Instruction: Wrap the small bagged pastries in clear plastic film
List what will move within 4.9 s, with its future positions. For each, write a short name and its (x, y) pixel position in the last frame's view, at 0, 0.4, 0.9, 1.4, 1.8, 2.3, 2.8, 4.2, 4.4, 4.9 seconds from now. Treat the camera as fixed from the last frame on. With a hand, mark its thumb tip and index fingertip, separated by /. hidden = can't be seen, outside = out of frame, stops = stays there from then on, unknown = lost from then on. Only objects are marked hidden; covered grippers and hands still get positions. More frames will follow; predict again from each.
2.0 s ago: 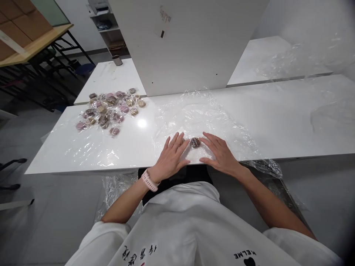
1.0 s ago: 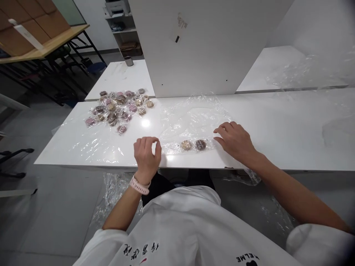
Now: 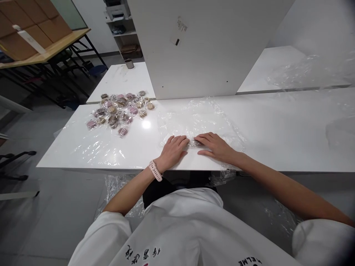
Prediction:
clear plastic film sheet: (199, 129) (198, 132) (200, 135) (205, 134) (201, 136) (199, 131) (208, 133) (193, 127) (196, 129) (199, 132)
tan and dark bagged pastry pair: (192, 143) (191, 140) (195, 142) (196, 141) (193, 144) (184, 139) (192, 138) (194, 140) (195, 138) (199, 137)
left hand: (185, 147)/(189, 142) (181, 137)/(179, 133) (197, 154)/(199, 139) (197, 154)/(200, 140) (185, 145)/(186, 143) (172, 150)/(176, 149) (188, 136)/(185, 126) (192, 142)/(195, 140) (191, 142)/(195, 139) (197, 140)/(195, 141)
right hand: (198, 148)/(194, 141) (198, 139)/(204, 139) (225, 169)/(221, 167) (257, 159)/(254, 155) (206, 142)/(203, 144) (189, 145)/(183, 138) (190, 146)/(184, 141) (186, 123)/(178, 125) (191, 142)/(187, 129) (201, 139)/(204, 131)

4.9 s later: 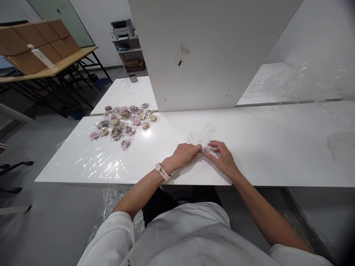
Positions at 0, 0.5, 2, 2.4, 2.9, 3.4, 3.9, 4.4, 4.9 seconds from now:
clear plastic film sheet: (202, 143) (200, 146) (244, 105) hidden hidden hidden hidden hidden hidden
tan and dark bagged pastry pair: (202, 149) (200, 146) (244, 105) hidden hidden hidden hidden hidden hidden
clear plastic film sheet: (342, 146) (342, 146) outside (250, 146) (201, 153) (208, 159) (204, 158) (204, 151) (204, 151)
left hand: (201, 153)/(199, 154) (200, 144)/(198, 140) (192, 137)/(196, 134) (193, 138)/(192, 135) (194, 135)/(186, 128) (146, 139)/(143, 127) (162, 135)/(164, 129) (146, 132)/(135, 121) (154, 130)/(157, 128)
right hand: (205, 152)/(207, 144) (203, 144)/(201, 140) (314, 124)/(304, 118) (207, 178)/(202, 164) (221, 131)/(222, 124) (272, 134)/(282, 119) (244, 131)/(238, 128) (212, 171)/(203, 163) (215, 165)/(214, 170)

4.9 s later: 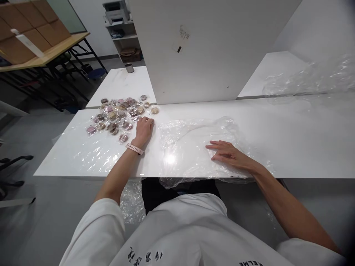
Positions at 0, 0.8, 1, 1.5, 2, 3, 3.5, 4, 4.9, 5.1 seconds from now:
clear plastic film sheet: (200, 146) (200, 146) (200, 146) (200, 146) (204, 145) (198, 141) (202, 137) stops
tan and purple bagged pastry pair: hidden (134, 131) (194, 149) (199, 156) (192, 158) (187, 158) (188, 149) (186, 147) (185, 139) (186, 138)
left hand: (152, 123)/(155, 121) (142, 134)/(147, 125) (193, 149)/(202, 141) (200, 173)/(203, 161) (186, 171)/(187, 171) (182, 166)/(190, 161) (175, 146)/(176, 147) (178, 152)/(180, 148) (173, 137)/(171, 140) (173, 133)/(170, 137)
right hand: (214, 158)/(212, 163) (206, 157)/(199, 146) (207, 156)/(200, 145) (216, 180)/(212, 172) (219, 164)/(218, 167) (195, 162)/(186, 157) (198, 146)/(198, 150) (201, 150)/(198, 146) (193, 139)/(190, 138) (186, 142)/(189, 136)

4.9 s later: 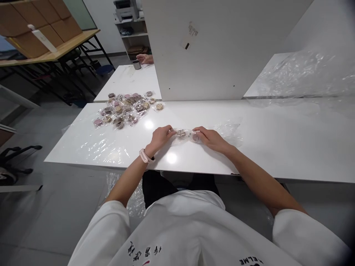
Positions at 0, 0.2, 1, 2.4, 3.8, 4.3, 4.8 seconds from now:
clear plastic film sheet: (204, 133) (204, 134) (209, 138) (194, 140) (204, 132) (276, 100) (246, 92)
tan and purple bagged pastry pair: (188, 135) (188, 134) (187, 145) (192, 148) (204, 132) (277, 99) (246, 92)
left hand: (176, 133)/(173, 135) (176, 129)/(173, 133) (183, 136)/(182, 129) (197, 154)/(182, 132) (197, 121)/(195, 118) (192, 125)/(195, 119) (192, 126)/(197, 121)
right hand: (196, 135)/(193, 134) (189, 138)/(191, 132) (194, 150)/(188, 153) (196, 145)/(191, 146) (204, 133)/(199, 130) (296, 84)/(287, 88) (251, 88)/(252, 86)

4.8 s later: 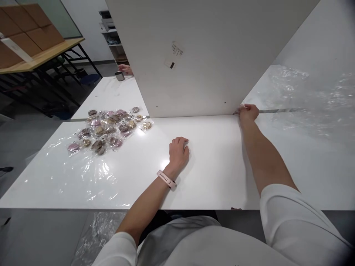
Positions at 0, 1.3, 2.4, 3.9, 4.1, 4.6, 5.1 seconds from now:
clear plastic film sheet: hidden (202, 176) (192, 158) (200, 157) stops
pink and brown bagged pastry pair: hidden hidden hidden hidden (130, 140) (207, 174) (207, 177)
left hand: (184, 148)/(189, 143) (193, 167)/(191, 149) (143, 140)/(138, 132) (136, 142)/(138, 135) (134, 144)/(141, 135) (208, 190)/(219, 175) (170, 209)/(175, 195)
right hand: (242, 104)/(243, 102) (216, 158)/(219, 160) (227, 135)/(221, 137) (216, 145)/(212, 136) (216, 145)/(212, 136) (220, 145)/(218, 133) (264, 223)/(247, 214)

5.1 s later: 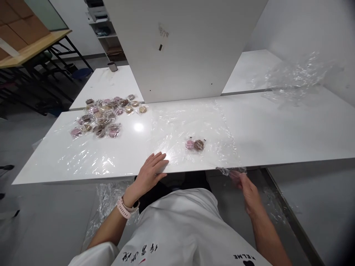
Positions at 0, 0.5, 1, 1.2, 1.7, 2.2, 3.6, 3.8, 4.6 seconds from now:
clear plastic film sheet: (194, 137) (184, 138) (184, 135) (185, 134) (192, 133) (200, 132) (199, 129) (199, 128) (200, 123)
pink and brown bagged pastry pair: (195, 145) (195, 145) (194, 146) (193, 147) (192, 147) (199, 150) (193, 148) (198, 145) (194, 136)
left hand: (166, 173)/(169, 162) (190, 169)/(192, 162) (184, 161)/(191, 144) (179, 160)/(180, 143) (183, 137)/(177, 126) (202, 147)/(207, 138) (192, 163)/(202, 144) (200, 146)/(198, 146) (195, 139)/(195, 132)
right hand: (240, 176)/(229, 174) (208, 132)/(204, 139) (200, 136)/(193, 132) (194, 149)/(187, 143) (192, 150)/(187, 144) (196, 156)/(197, 151) (201, 148)/(200, 149) (202, 140)/(203, 142) (196, 139)/(194, 133)

